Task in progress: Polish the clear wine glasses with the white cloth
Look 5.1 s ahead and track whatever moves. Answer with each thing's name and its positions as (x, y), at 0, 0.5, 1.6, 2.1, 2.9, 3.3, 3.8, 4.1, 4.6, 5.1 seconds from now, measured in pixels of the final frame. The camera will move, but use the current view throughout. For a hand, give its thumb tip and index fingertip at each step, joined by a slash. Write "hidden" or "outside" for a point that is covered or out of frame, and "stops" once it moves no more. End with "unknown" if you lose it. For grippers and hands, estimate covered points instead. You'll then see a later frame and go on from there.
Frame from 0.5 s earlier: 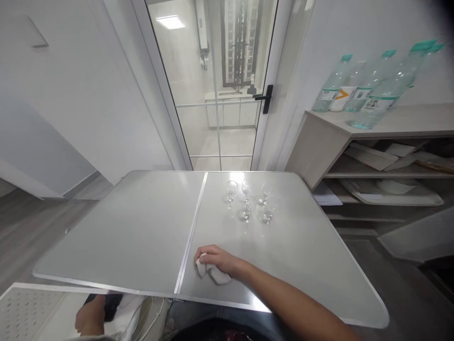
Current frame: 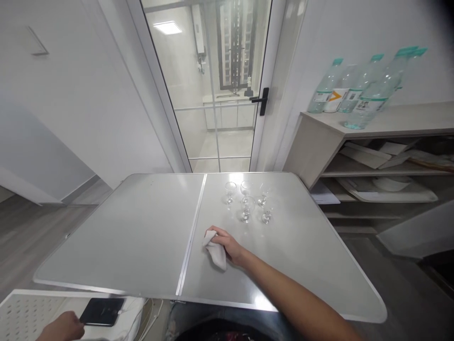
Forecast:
white cloth: (215, 251) (210, 242) (217, 237) (219, 242) (217, 243) (212, 243) stops
bunch of clear wine glasses: (247, 202) (247, 202) (247, 202) (247, 202) (255, 205) (248, 206) (239, 203) (218, 198) (163, 212) (145, 220)
right hand: (211, 241)/(209, 237) (217, 238)/(217, 228) (217, 226)/(213, 223) (217, 238)/(209, 228) (218, 237)/(209, 227) (218, 238)/(207, 225) (219, 238)/(214, 231) stops

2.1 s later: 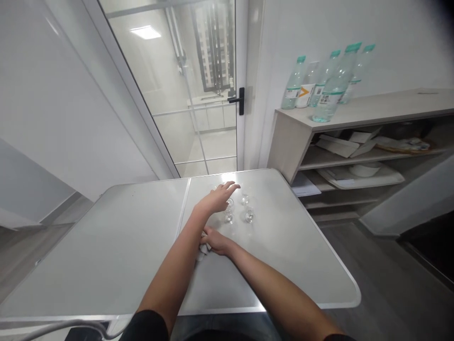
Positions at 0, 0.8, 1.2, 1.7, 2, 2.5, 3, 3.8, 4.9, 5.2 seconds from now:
white cloth: (203, 248) (201, 249) (195, 251) stops
bunch of clear wine glasses: (237, 206) (237, 206) (231, 208) (222, 206) (199, 203) (143, 224) (124, 235) (120, 236) (109, 239) (109, 239)
left hand: (224, 202)/(240, 191) (224, 203)/(245, 206) (225, 198)/(237, 204) (215, 201)/(223, 201) (191, 198)/(199, 196) (140, 218)/(145, 212) (122, 228)/(123, 223) (113, 232)/(122, 218) (104, 244)/(96, 240) (137, 240)/(124, 245)

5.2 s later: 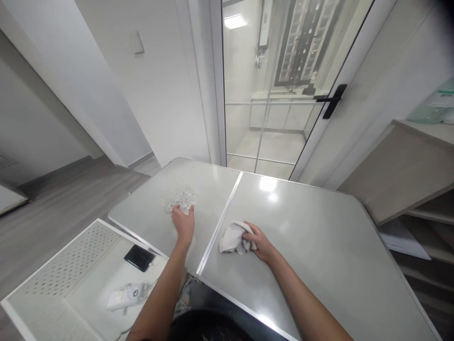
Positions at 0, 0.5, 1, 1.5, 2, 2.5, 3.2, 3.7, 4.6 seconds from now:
white cloth: (235, 238) (237, 232) (277, 208) (267, 215) (269, 214) (270, 213) (260, 213) (269, 213) (265, 212)
clear wine glass: (185, 204) (190, 204) (261, 208) (261, 212) (261, 212) (261, 210) (254, 209) (261, 209) (255, 208)
left hand: (191, 206)/(181, 205) (196, 201)/(191, 199) (258, 211)/(259, 201) (257, 216)/(261, 209) (258, 216)/(256, 208) (256, 210)/(254, 207) (243, 195)/(241, 201) (251, 202)/(247, 204) (243, 196)/(241, 202)
right hand: (243, 236)/(241, 229) (248, 228)/(247, 221) (276, 213)/(277, 210) (274, 212)/(276, 203) (269, 213)/(271, 205) (271, 212)/(272, 205) (265, 217)/(270, 202) (274, 210)/(279, 202) (262, 217)/(268, 205)

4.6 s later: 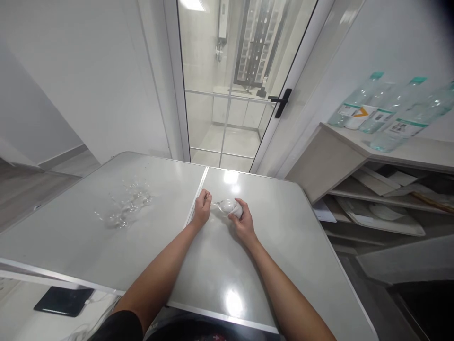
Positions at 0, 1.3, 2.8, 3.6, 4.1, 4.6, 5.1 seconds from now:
white cloth: (233, 208) hidden (232, 217) (235, 213) (231, 218) (239, 209) (233, 220)
left hand: (211, 195)/(208, 201) (209, 192)/(206, 200) (214, 196)/(209, 203) (216, 196)/(212, 204) (211, 199)/(210, 205) (219, 198)/(215, 207) (211, 199)/(210, 208)

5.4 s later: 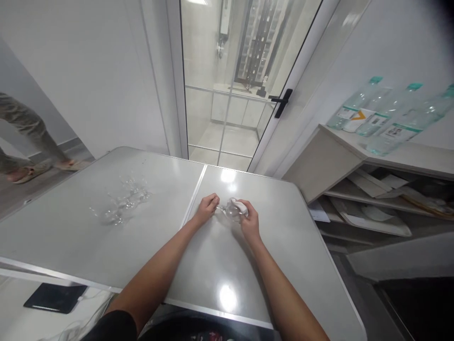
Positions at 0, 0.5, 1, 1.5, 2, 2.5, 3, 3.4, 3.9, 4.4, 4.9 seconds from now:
white cloth: (240, 207) (235, 211) (237, 207) (237, 207) (226, 214) (226, 213) (229, 214) (230, 212) (233, 208) (238, 209) (243, 209)
clear wine glass: (230, 210) (227, 203) (237, 200) (235, 198) (224, 209) (221, 209) (220, 209) (219, 206) (221, 207) (225, 210) (225, 210)
left hand: (218, 197)/(215, 205) (207, 193)/(207, 202) (230, 212)/(226, 209) (235, 220)/(234, 212) (223, 205)/(227, 193) (223, 204)/(225, 193) (222, 205)/(223, 193) (220, 209)/(221, 193) (224, 219)/(219, 198) (227, 221)/(222, 201) (227, 223)/(223, 203)
right hand: (236, 212)/(236, 205) (242, 204)/(237, 204) (234, 208)/(236, 202) (234, 209)/(237, 203) (228, 213)/(226, 208) (223, 213)/(224, 212) (225, 212)/(227, 215) (229, 212)/(227, 212) (234, 206)/(233, 204) unknown

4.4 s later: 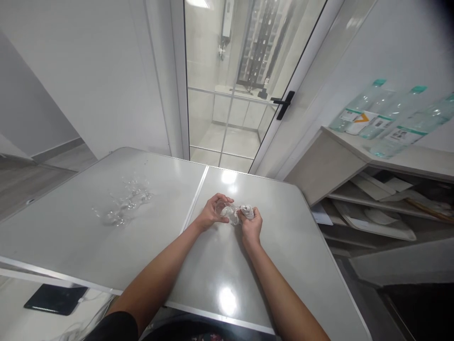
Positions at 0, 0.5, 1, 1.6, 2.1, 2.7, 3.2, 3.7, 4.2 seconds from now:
white cloth: (241, 210) (246, 211) (236, 217) (226, 229) (252, 218) (275, 211) (240, 214) (234, 220) (235, 214)
clear wine glass: (228, 212) (228, 212) (225, 205) (229, 206) (261, 204) (287, 204) (283, 206) stops
clear wine glass: hidden hidden hidden hidden hidden (143, 193) (164, 183) (228, 202) (222, 209)
left hand: (229, 223)/(225, 202) (229, 224)/(225, 204) (224, 213)/(220, 193) (234, 213)/(228, 194) (184, 184)/(180, 179) (160, 185)/(146, 179) (171, 184)/(171, 180) (226, 205)/(225, 204) (215, 195)/(222, 194)

